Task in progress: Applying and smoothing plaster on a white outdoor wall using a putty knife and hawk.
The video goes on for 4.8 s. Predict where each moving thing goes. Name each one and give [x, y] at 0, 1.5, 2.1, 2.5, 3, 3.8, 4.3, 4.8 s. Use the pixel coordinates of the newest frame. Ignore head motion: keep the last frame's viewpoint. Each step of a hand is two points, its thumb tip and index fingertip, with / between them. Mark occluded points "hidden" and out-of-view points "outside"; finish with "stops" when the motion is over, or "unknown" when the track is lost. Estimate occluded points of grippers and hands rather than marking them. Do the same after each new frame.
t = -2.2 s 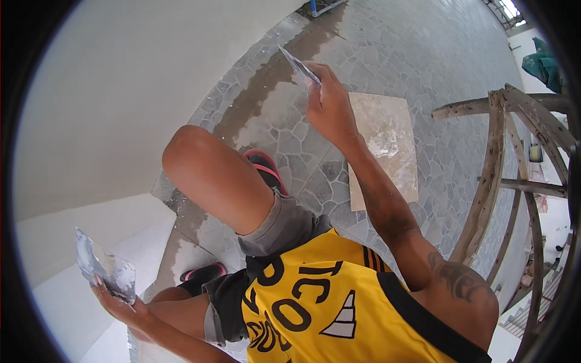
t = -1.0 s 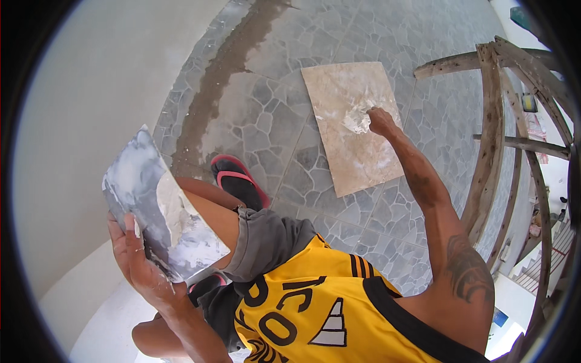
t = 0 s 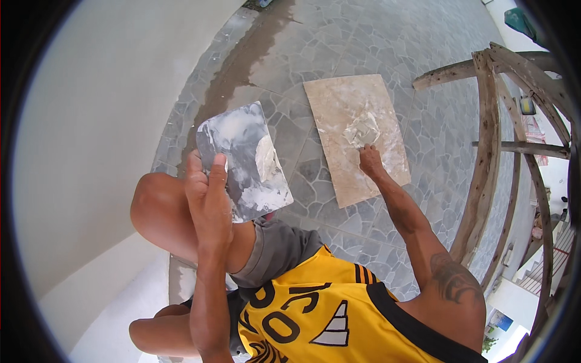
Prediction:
wide plaster-smeared metal plate (hawk): [243, 162] [257, 162] [313, 146] [348, 137] [344, 114] [340, 126] [233, 115] [253, 111]
small metal putty scraper: [365, 148] [365, 131] [377, 136] [380, 153] [406, 155] [374, 134] [371, 144] [354, 164]
left hand: [213, 158]/[213, 148] [231, 154]/[229, 148] [293, 134]/[288, 129] [334, 124]/[336, 122] [332, 99]/[328, 94] [335, 112]/[320, 102] [216, 94]/[214, 86] [235, 90]/[235, 80]
right hand: [362, 154]/[361, 151] [360, 142]/[355, 137] [389, 134]/[383, 126] [385, 166]/[382, 148] [413, 177]/[412, 154] [380, 144]/[378, 132] [367, 154]/[365, 143] [350, 169]/[350, 158]

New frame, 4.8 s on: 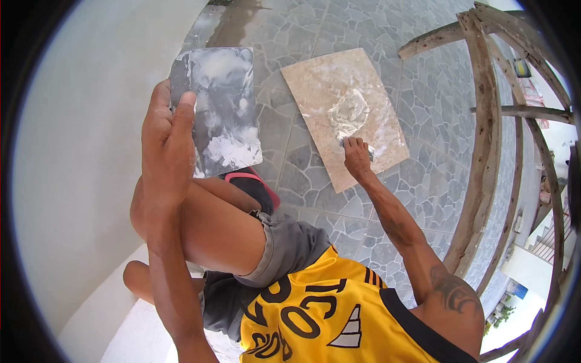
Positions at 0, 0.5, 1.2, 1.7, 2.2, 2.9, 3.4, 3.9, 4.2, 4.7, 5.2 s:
wide plaster-smeared metal plate (hawk): [218, 111] [221, 107] [205, 113] [216, 105] [208, 112] [210, 107] [213, 106] [214, 108] [214, 108] [219, 107] [211, 110]
small metal putty scraper: [354, 145] [360, 136] [361, 123] [362, 125] [348, 128] [351, 127] [352, 128] [352, 128] [352, 118] [350, 121] [351, 109]
left hand: [192, 94]/[196, 81] [187, 87]/[186, 79] [171, 96]/[164, 88] [178, 90]/[171, 80] [172, 94]/[166, 87] [177, 97]/[168, 89] [180, 96]/[196, 101] [179, 95]/[169, 93] stops
right hand: [351, 151]/[349, 139] [359, 144]/[355, 136] [363, 135]/[359, 129] [363, 133]/[358, 126] [350, 136]/[347, 131] [353, 136]/[348, 131] [353, 136]/[349, 132] [353, 136]/[349, 132] [352, 129]/[347, 123] [346, 127]/[343, 122] [352, 122]/[346, 116]

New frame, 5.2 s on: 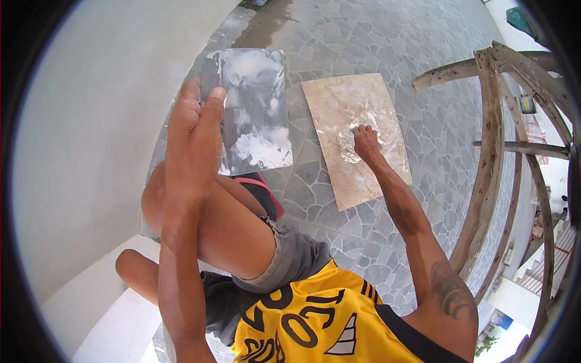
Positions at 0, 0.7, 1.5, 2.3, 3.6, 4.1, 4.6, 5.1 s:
small metal putty scraper: [362, 131] [368, 139] [371, 139] [367, 125] [382, 137] [382, 144] [379, 143] [380, 135]
right hand: [361, 143]/[357, 136] [369, 146]/[364, 140] [373, 145]/[370, 140] [367, 139]/[364, 136] [382, 152]/[378, 144] [382, 152]/[379, 146] [383, 150]/[380, 146] [379, 148]/[375, 141]

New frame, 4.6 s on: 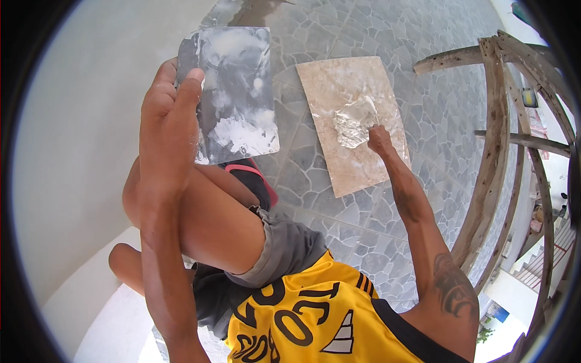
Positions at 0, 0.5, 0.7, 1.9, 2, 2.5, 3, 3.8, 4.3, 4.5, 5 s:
small metal putty scraper: [373, 128] [375, 120] [372, 119] [374, 121] [379, 114] [374, 125] [376, 128] [371, 124] [372, 110] [364, 118] [367, 109]
right hand: [378, 135]/[375, 130] [374, 132]/[369, 125] [374, 131]/[368, 126] [378, 129]/[371, 119] [379, 128]/[373, 119] [375, 131]/[370, 126] [375, 135]/[372, 129] [376, 130]/[371, 124] [374, 122]/[368, 116] [369, 126]/[362, 122] [366, 122]/[363, 118]

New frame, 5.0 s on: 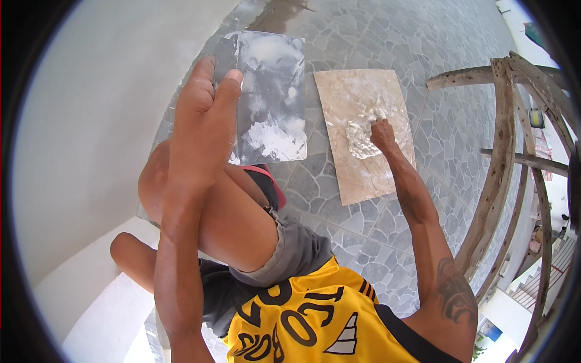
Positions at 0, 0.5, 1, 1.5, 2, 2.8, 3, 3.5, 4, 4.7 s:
wide plaster-smeared metal plate (hawk): [261, 97] [248, 100] [256, 100] [255, 99] [258, 98] [244, 103] [258, 100] [248, 101] [261, 98] [259, 98]
small metal putty scraper: [377, 121] [371, 117] [363, 127] [370, 123] [386, 125] [373, 123] [377, 121] [370, 117] [392, 119] [384, 117]
right hand: [375, 133]/[373, 129] [373, 130]/[370, 127] [367, 133]/[363, 130] [369, 136]/[362, 129] [386, 136]/[380, 126] [381, 131]/[376, 126] [380, 130]/[376, 125] [374, 124]/[370, 121] [388, 128]/[385, 123] [381, 129]/[378, 124]

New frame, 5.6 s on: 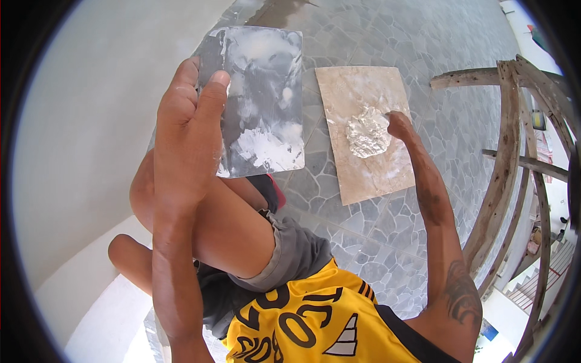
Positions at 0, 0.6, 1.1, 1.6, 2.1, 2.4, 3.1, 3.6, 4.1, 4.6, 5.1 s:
wide plaster-smeared metal plate (hawk): [252, 101] [258, 98] [269, 97] [259, 99] [254, 102] [262, 97] [264, 99] [263, 100] stops
small metal putty scraper: [389, 115] [393, 130] [386, 142] [395, 128] [380, 130] [384, 134] [388, 142] [392, 123] [384, 114] [370, 115] [405, 144]
left hand: [223, 75]/[210, 69] [228, 73]/[210, 68] [232, 70]/[210, 64] [228, 72]/[207, 65] [229, 71]/[210, 66] [234, 68]/[216, 62] [228, 74]/[208, 68] unknown
right hand: [391, 126]/[384, 120] [394, 140]/[389, 134] [389, 147]/[384, 142] [393, 141]/[390, 135] [388, 141]/[382, 135] [389, 140]/[383, 134] [390, 146]/[385, 141] [395, 128]/[390, 123] [387, 118]/[383, 112] [376, 118]/[368, 114] [405, 136]/[403, 132]

